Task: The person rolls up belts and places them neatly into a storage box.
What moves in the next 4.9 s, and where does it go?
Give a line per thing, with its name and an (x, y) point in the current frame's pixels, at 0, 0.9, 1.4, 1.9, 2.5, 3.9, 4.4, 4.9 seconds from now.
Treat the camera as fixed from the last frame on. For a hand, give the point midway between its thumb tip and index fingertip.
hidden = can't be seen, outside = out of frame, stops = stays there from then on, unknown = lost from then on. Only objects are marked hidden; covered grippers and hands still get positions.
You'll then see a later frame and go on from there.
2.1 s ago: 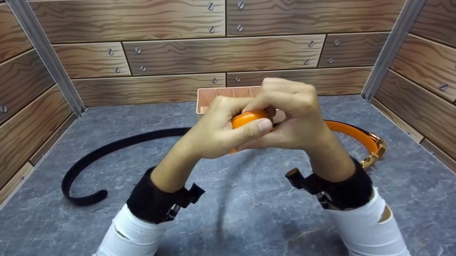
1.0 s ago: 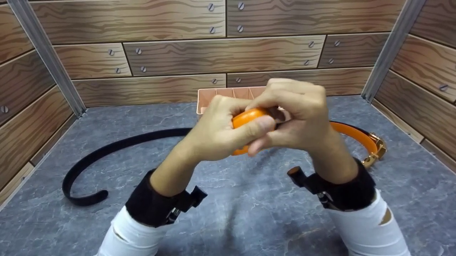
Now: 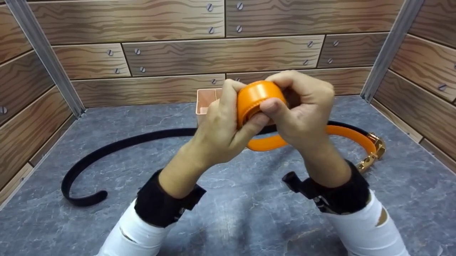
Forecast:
orange belt with gold buckle: (259, 98) (268, 109) (270, 110) (258, 121) (258, 119) (271, 109) (263, 113) (259, 111)
left hand: (265, 110) (273, 119) (279, 120) (271, 124) (271, 122) (276, 120) (273, 118) (270, 117)
right hand: (271, 100) (284, 97) (285, 97) (272, 110) (272, 106) (293, 96) (281, 102) (277, 100)

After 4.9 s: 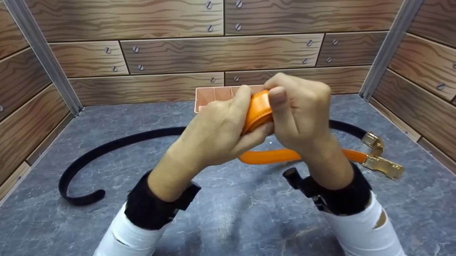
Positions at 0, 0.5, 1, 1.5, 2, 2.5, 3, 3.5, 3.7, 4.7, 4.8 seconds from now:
orange belt with gold buckle: (259, 110) (264, 107) (273, 106) (270, 110) (261, 114) (260, 113) (263, 109) (274, 108) (265, 108) (262, 114) (268, 110)
right hand: (277, 99) (281, 93) (290, 87) (287, 92) (277, 97) (277, 97) (281, 92) (294, 85) (286, 88) (282, 96) (288, 91)

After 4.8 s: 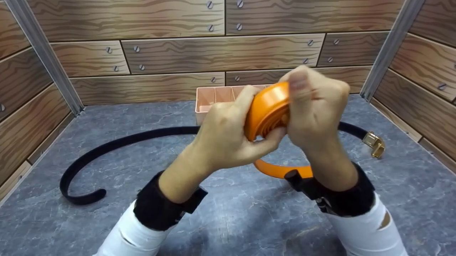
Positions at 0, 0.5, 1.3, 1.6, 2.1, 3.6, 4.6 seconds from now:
orange belt with gold buckle: (269, 110) (257, 119) (258, 117) (257, 116) (266, 112) (250, 120) (267, 109)
left hand: (279, 121) (269, 126) (270, 113) (266, 115) (271, 113) (265, 109) (271, 108)
right hand: (289, 91) (272, 100) (279, 101) (275, 99) (282, 92) (267, 103) (286, 88)

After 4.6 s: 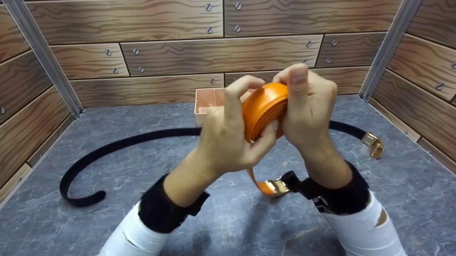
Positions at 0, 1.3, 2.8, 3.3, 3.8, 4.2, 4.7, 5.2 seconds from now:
orange belt with gold buckle: (264, 110) (261, 115) (262, 123) (265, 117) (272, 119) (264, 120) (270, 123) (260, 128)
left hand: (269, 109) (271, 112) (273, 120) (269, 122) (276, 123) (271, 125) (278, 128) (281, 132)
right hand: (283, 90) (281, 96) (279, 103) (285, 94) (293, 92) (284, 93) (293, 89) (275, 99)

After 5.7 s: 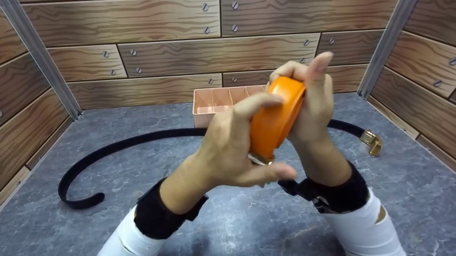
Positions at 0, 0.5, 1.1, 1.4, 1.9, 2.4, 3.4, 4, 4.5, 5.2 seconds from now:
orange belt with gold buckle: (276, 117) (279, 115) (249, 92) (239, 88) (235, 76) (229, 73) (250, 78) (254, 76) (250, 67) (253, 74)
left hand: (290, 140) (292, 136) (261, 98) (250, 88) (243, 88) (232, 88) (251, 88) (254, 93) (248, 95) (244, 87)
right hand: (300, 77) (297, 72) (278, 74) (255, 98) (247, 91) (242, 89) (260, 77) (259, 65) (253, 59) (255, 81)

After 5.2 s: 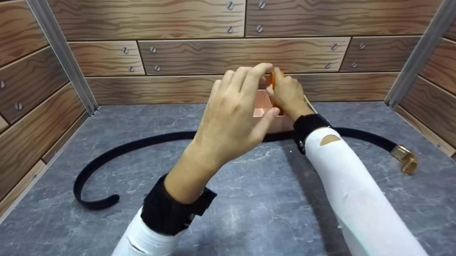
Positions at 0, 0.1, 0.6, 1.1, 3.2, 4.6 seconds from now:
orange belt with gold buckle: (276, 78) (272, 89) (278, 107) (284, 110) (291, 106) (291, 106)
black belt with gold buckle: (187, 135) (187, 135) (187, 135) (187, 135) (230, 136) (255, 138)
left hand: (278, 94) (278, 94) (279, 95) (281, 96) (140, 199) (280, 206)
right hand: (277, 86) (277, 94) (281, 106) (285, 110) (298, 217) (290, 221)

